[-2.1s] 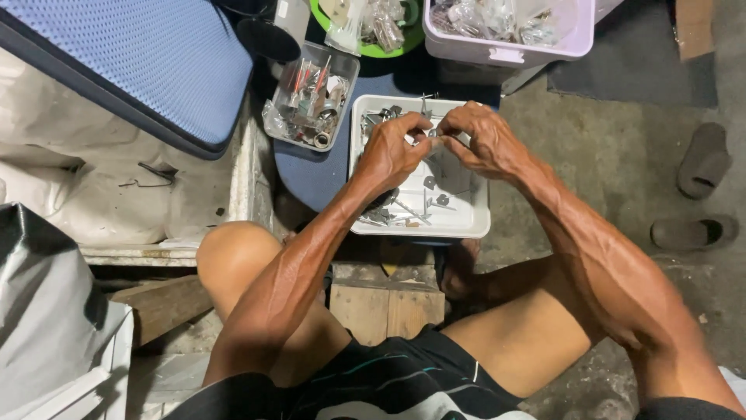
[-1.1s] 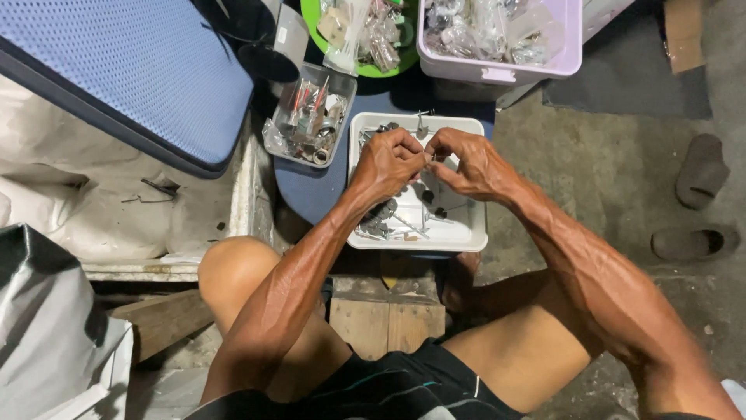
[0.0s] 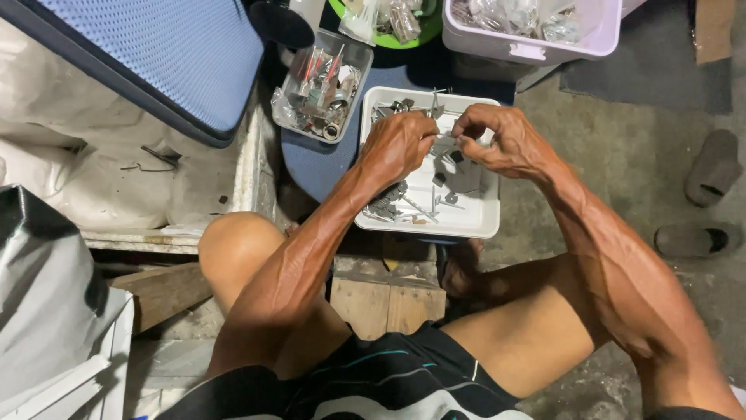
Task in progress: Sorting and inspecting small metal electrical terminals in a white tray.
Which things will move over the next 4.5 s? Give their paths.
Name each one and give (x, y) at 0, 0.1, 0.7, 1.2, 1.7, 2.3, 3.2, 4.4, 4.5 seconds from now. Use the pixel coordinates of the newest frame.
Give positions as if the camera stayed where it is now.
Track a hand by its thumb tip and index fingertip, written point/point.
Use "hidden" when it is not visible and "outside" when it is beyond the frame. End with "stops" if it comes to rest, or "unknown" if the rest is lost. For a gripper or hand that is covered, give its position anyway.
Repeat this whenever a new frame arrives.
left hand: (428, 137)/(433, 138) (436, 142)/(437, 140) (440, 144)/(441, 141) (449, 147)/(456, 132) (409, 134)/(403, 131) (410, 134)/(405, 132) (442, 141)/(446, 142) (416, 141)/(408, 138) (414, 140)/(410, 135)
right hand: (457, 142)/(457, 138) (462, 144)/(461, 138) (461, 142)/(456, 134) (456, 137)/(458, 142) (458, 140)/(458, 134) (445, 140)/(441, 129) (459, 142)/(453, 133) (442, 136)/(435, 120) (445, 133)/(441, 124)

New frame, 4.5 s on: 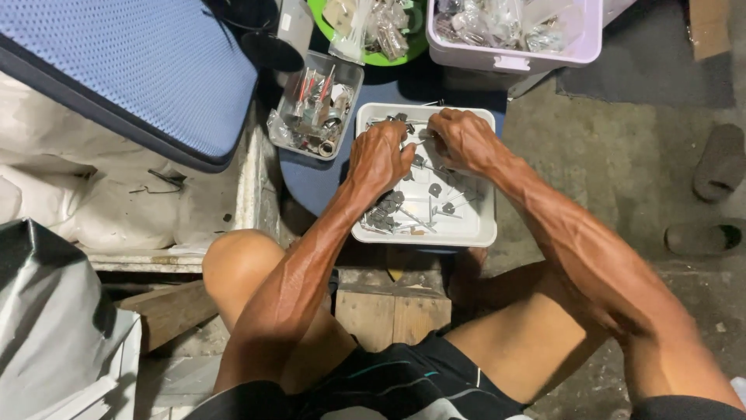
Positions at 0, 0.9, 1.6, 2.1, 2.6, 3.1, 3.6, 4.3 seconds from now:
left hand: (407, 151)/(403, 147) (426, 147)/(427, 135) (393, 118)/(394, 116) (406, 135)/(405, 125) (414, 136)/(415, 136) (423, 128)/(426, 123) (401, 143)/(403, 128) (415, 156)/(427, 146)
right hand: (438, 143)/(434, 134) (447, 143)/(443, 139) (434, 152)/(429, 143) (428, 152)/(425, 133) (451, 141)/(446, 128) (443, 124)/(443, 120) (451, 157)/(452, 153) (447, 147)/(440, 139)

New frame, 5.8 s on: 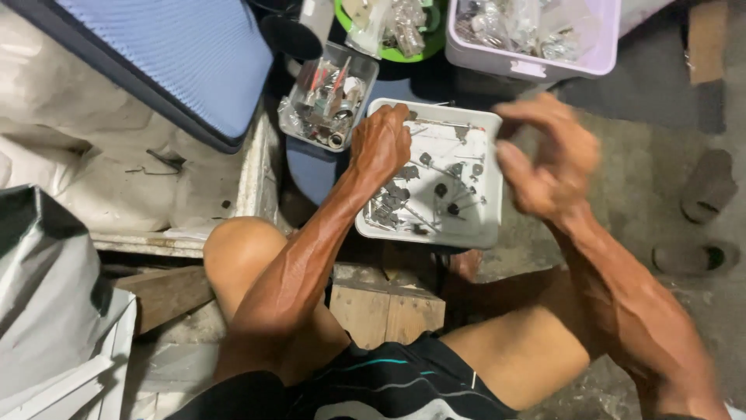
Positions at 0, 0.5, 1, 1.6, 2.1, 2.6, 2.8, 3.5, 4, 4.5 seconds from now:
metal roofing nail: hidden hidden (443, 128) (458, 129) (460, 150) (451, 157) (448, 163) hidden hidden hidden
metal roofing nail: hidden hidden hidden hidden hidden hidden hidden hidden (456, 138) (459, 155)
left hand: (401, 126)/(407, 122) (415, 141)/(420, 134) (437, 140)/(440, 129) (454, 135)/(460, 116) (452, 149)/(456, 136) (454, 156)/(451, 140) (441, 157)/(433, 145) (399, 139)/(402, 138) (449, 139)/(457, 127) (461, 155)/(457, 144)

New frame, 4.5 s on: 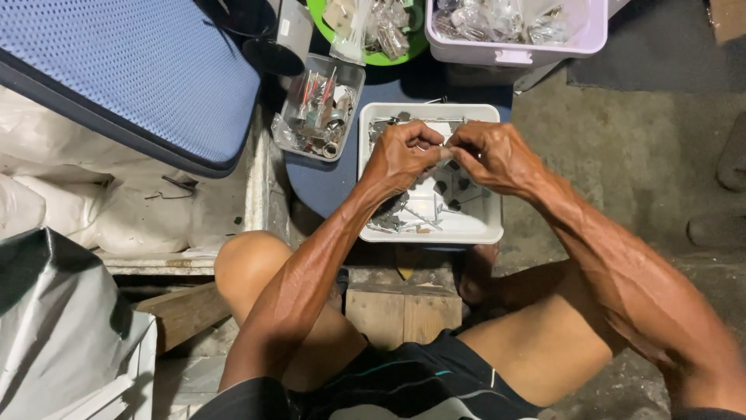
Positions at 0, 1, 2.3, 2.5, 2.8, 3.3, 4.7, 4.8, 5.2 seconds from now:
left hand: (446, 151)/(442, 140) (391, 140)/(389, 139) (454, 164)/(462, 147) (444, 172)/(445, 163) (389, 122)/(394, 118) (372, 140)/(376, 138) (413, 134)/(419, 131) (391, 118)/(397, 114) (388, 147)/(393, 144)
right hand: (454, 149)/(451, 149) (465, 157)/(467, 152) (462, 154)/(459, 132) (468, 162)/(469, 146) (484, 157)/(484, 144) (475, 167)/(471, 158) (451, 160)/(454, 158) (460, 157)/(464, 155) (465, 178)/(462, 168)

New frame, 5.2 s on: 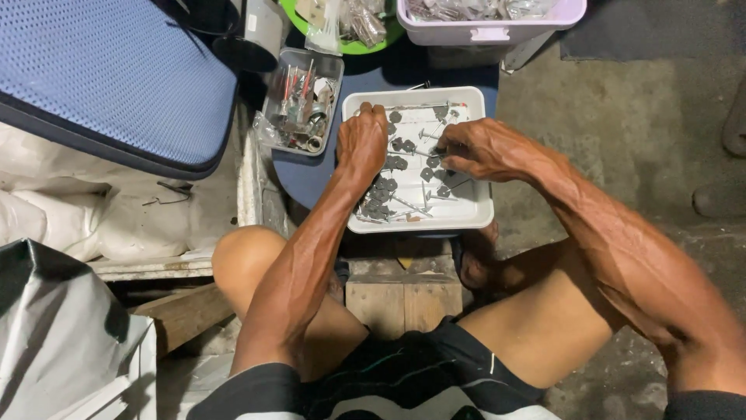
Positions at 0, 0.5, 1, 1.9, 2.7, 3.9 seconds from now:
left hand: (373, 136)/(378, 132) (347, 89)/(357, 84) (409, 180)/(411, 180) (415, 164)/(425, 163) (423, 145)/(424, 138) (403, 155)/(404, 155)
right hand: (448, 161)/(446, 151) (446, 161)/(438, 157) (458, 166)/(452, 161) (461, 161)/(460, 158) (450, 161)/(445, 156) (459, 167)/(450, 164)

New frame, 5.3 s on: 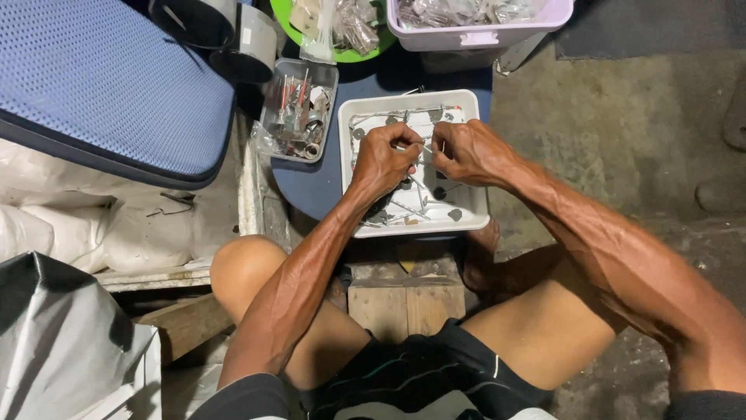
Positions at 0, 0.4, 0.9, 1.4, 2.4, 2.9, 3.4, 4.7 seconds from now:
metal roofing nail: (427, 147) (414, 132) (409, 132) (420, 128) hidden hidden hidden hidden
metal roofing nail: hidden hidden hidden hidden (435, 152) (436, 143) (430, 141) (465, 139)
left hand: (416, 149)/(422, 143) (407, 131)/(409, 125) (406, 121)/(405, 115) (416, 128)/(419, 122) (399, 140)/(400, 139) (415, 136)/(418, 131) (425, 140)/(431, 137) (445, 179)/(443, 173)
right hand: (436, 155)/(440, 155) (419, 145)/(417, 117) (417, 138)/(412, 110) (424, 137)/(417, 120) (452, 170)/(450, 166) (445, 154)/(443, 149) (442, 145)/(438, 133) (479, 146)/(480, 141)

